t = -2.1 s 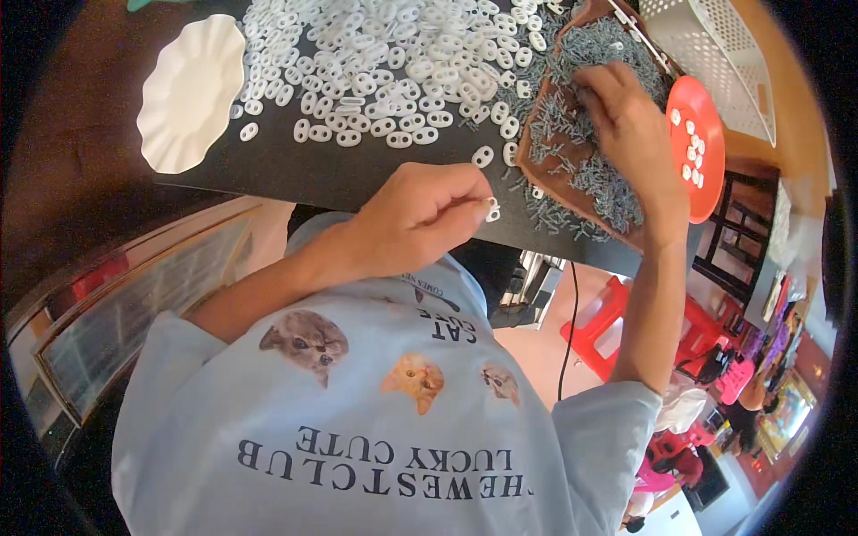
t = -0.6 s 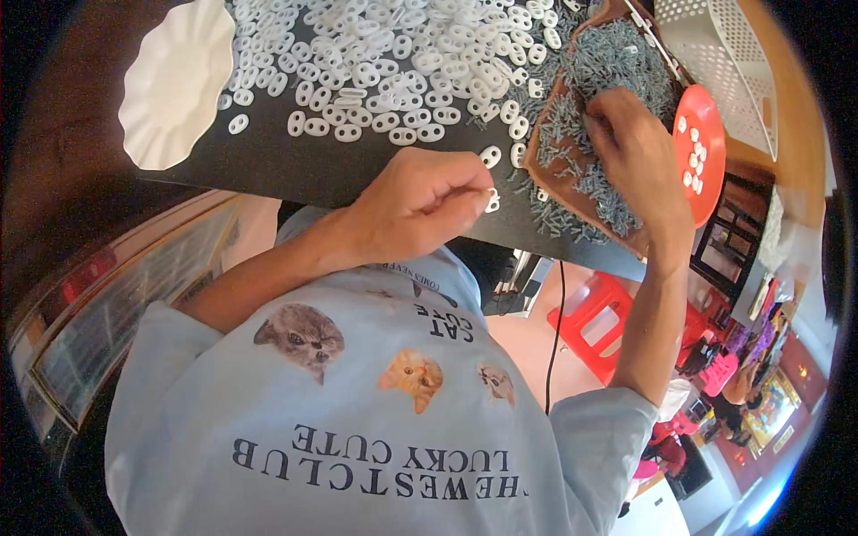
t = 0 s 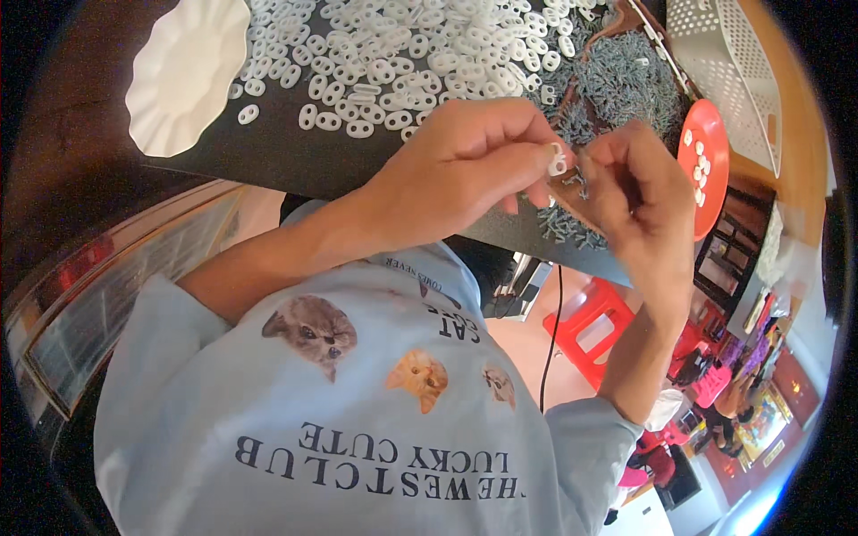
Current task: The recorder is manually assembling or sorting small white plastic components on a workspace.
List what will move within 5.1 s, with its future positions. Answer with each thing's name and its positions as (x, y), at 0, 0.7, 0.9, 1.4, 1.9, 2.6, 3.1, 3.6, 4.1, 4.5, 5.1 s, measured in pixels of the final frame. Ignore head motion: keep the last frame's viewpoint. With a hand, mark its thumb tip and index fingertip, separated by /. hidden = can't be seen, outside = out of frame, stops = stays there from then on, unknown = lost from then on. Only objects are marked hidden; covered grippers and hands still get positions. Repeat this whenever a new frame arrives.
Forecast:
white two-hole plastic piece: (556, 159) (545, 161) (543, 166) (537, 168) (521, 183) (498, 184) (478, 166) (471, 157) (449, 160) (449, 161) (446, 153)
small grey plastic pin: (572, 178) (564, 179) (560, 168) (551, 166) hidden hidden (488, 161) (478, 150) hidden hidden hidden
left hand: (544, 158)/(561, 165) (535, 160)/(551, 166) (530, 169)/(535, 179) (531, 176)/(533, 186) (515, 181)/(515, 196) (492, 182)/(492, 196) (471, 165)/(473, 181) (462, 153)/(465, 169) (440, 163)/(435, 180) (436, 164)/(436, 177) (436, 159)/(437, 172)
right hand: (597, 163)/(605, 164) (570, 173)/(574, 169) (570, 167)/(571, 170) (558, 165)/(560, 176) (534, 177)/(538, 191) (514, 174)/(520, 186) (505, 156)/(505, 161) (495, 149)/(494, 159) (528, 74)/(524, 60) (511, 92)/(524, 87) (502, 94)/(520, 88)

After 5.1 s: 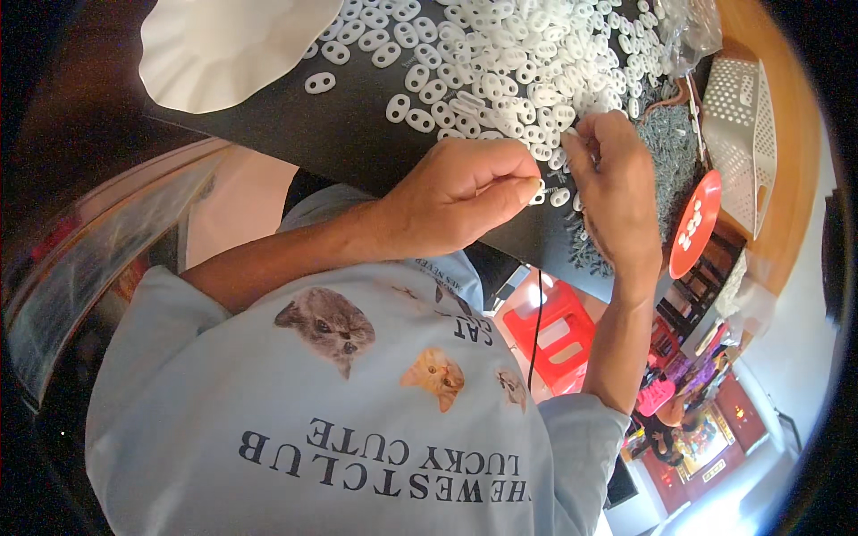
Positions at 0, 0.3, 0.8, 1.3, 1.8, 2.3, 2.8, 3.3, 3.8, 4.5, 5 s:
white two-hole plastic piece: (538, 192) (534, 191) (534, 202) (534, 201) (536, 204) (539, 217) (539, 222) (539, 223) (540, 229) (542, 236) (688, 238)
white oval plastic cover piece: (572, 133) (574, 166) (557, 196) (545, 196) (549, 203) (547, 216) (543, 222) (541, 223) (542, 228) (544, 235) (688, 238)
left hand: (529, 195)/(522, 205) (527, 191)/(525, 199) (526, 203)/(526, 212) (530, 197)/(526, 210) (533, 198)/(522, 222) (541, 206)/(531, 217) (536, 211)/(523, 221) (532, 210)/(519, 226) (524, 218)/(496, 229) (532, 229)/(510, 236) (524, 239)/(492, 238)
right hand: (575, 138)/(591, 136) (580, 166)/(581, 176) (563, 189)/(566, 200) (546, 195)/(551, 216) (521, 214)/(550, 196) (525, 229)/(551, 204) (530, 231)/(549, 204) (522, 224)/(547, 210) (507, 226)/(533, 222) (563, 238)/(558, 241) (705, 230)/(689, 236)

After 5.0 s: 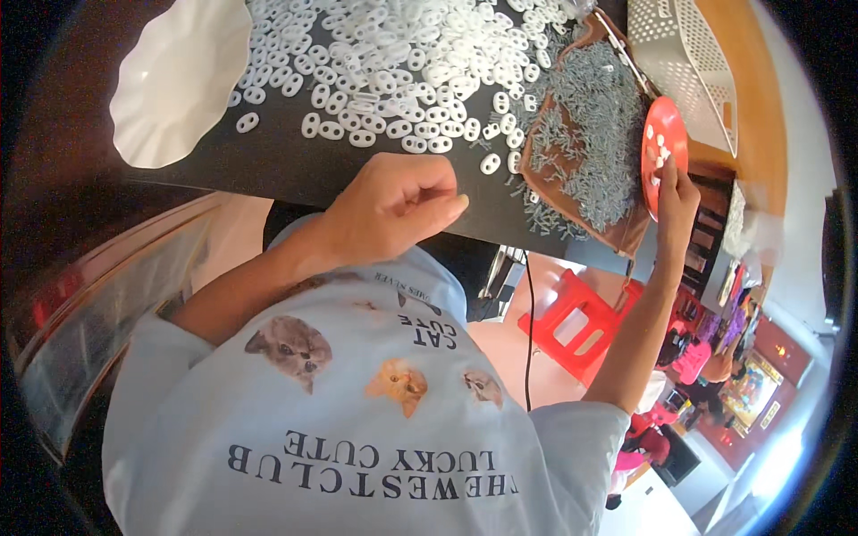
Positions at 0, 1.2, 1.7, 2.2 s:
right hand: (672, 160)/(660, 174) (505, 85)/(490, 64) (529, 47)/(516, 24) (507, 36)/(501, 22)

